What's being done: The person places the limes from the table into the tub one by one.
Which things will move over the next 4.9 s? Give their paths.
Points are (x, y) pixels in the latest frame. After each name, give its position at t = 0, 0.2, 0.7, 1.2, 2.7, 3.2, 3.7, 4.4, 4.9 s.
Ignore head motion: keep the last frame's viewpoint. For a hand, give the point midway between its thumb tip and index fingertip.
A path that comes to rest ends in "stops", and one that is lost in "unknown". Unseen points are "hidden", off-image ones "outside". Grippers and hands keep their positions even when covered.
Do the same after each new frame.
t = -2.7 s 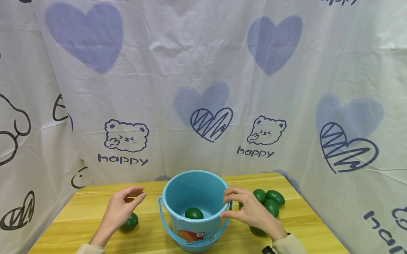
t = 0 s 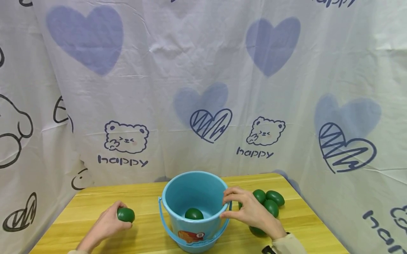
green lime: (125, 215) (128, 210) (136, 199) (145, 190) (169, 186) (175, 188) (177, 188) (182, 208) (185, 212)
left hand: (132, 213) (137, 207) (147, 194) (155, 186) (175, 183) (179, 184) stops

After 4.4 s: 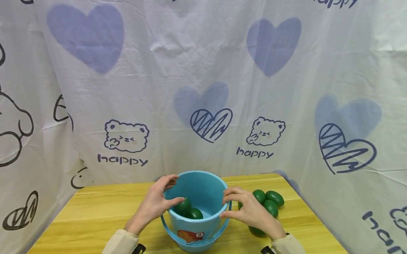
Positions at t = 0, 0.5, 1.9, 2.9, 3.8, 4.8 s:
green lime: (258, 230) (258, 230) (258, 230) (258, 230) (257, 226) (253, 217)
left hand: (182, 185) (180, 184) (177, 186) (175, 207) (176, 211) (177, 211)
right hand: (219, 207) (219, 207) (227, 188) (247, 191) (251, 213) (246, 210)

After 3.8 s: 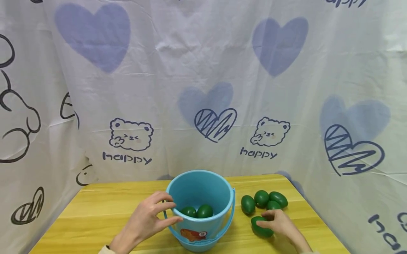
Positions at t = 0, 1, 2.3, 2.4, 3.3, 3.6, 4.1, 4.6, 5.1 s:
green lime: (261, 226) (257, 218) (252, 192) (251, 191) (238, 181) (234, 180) (225, 179) (217, 179) (214, 178)
right hand: (254, 214) (250, 210) (240, 187) (239, 184) (226, 176) (222, 176) (216, 176) (210, 175) (208, 174)

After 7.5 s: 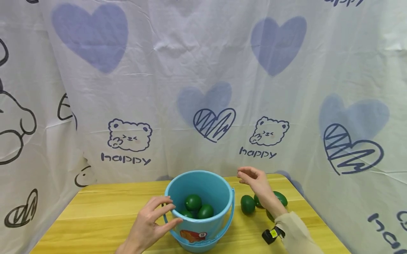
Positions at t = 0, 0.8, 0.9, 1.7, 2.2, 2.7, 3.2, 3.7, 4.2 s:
green lime: (272, 213) (272, 213) (272, 213) (272, 213) (272, 211) (273, 211) (276, 204) (273, 197) (264, 191)
right hand: (234, 169) (267, 180) (269, 183) (269, 198) (268, 202) (270, 202) (268, 194) (263, 187) (253, 183)

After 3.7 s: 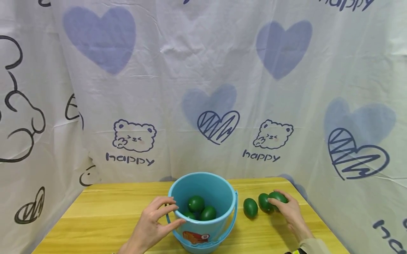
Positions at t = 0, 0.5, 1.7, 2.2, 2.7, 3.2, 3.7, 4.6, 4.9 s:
green lime: (277, 201) (268, 194) (246, 182) (240, 179) (227, 177) (223, 178) (211, 202) stops
right hand: (266, 190) (256, 186) (235, 177) (232, 175) (221, 172) (216, 174) (217, 172) (232, 175) (243, 179)

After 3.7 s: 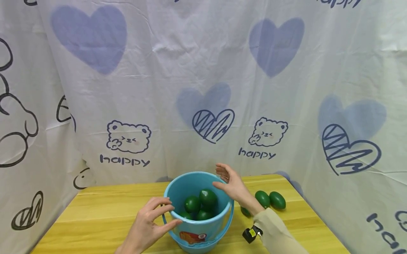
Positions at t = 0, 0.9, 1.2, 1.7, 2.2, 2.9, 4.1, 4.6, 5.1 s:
green lime: (246, 208) (246, 208) (246, 208) (246, 208) (246, 206) (243, 205) (242, 190) (240, 181) (238, 177)
right hand: (213, 171) (228, 174) (239, 178) (246, 187) (244, 191) (237, 196) (234, 182) (230, 174) (227, 170)

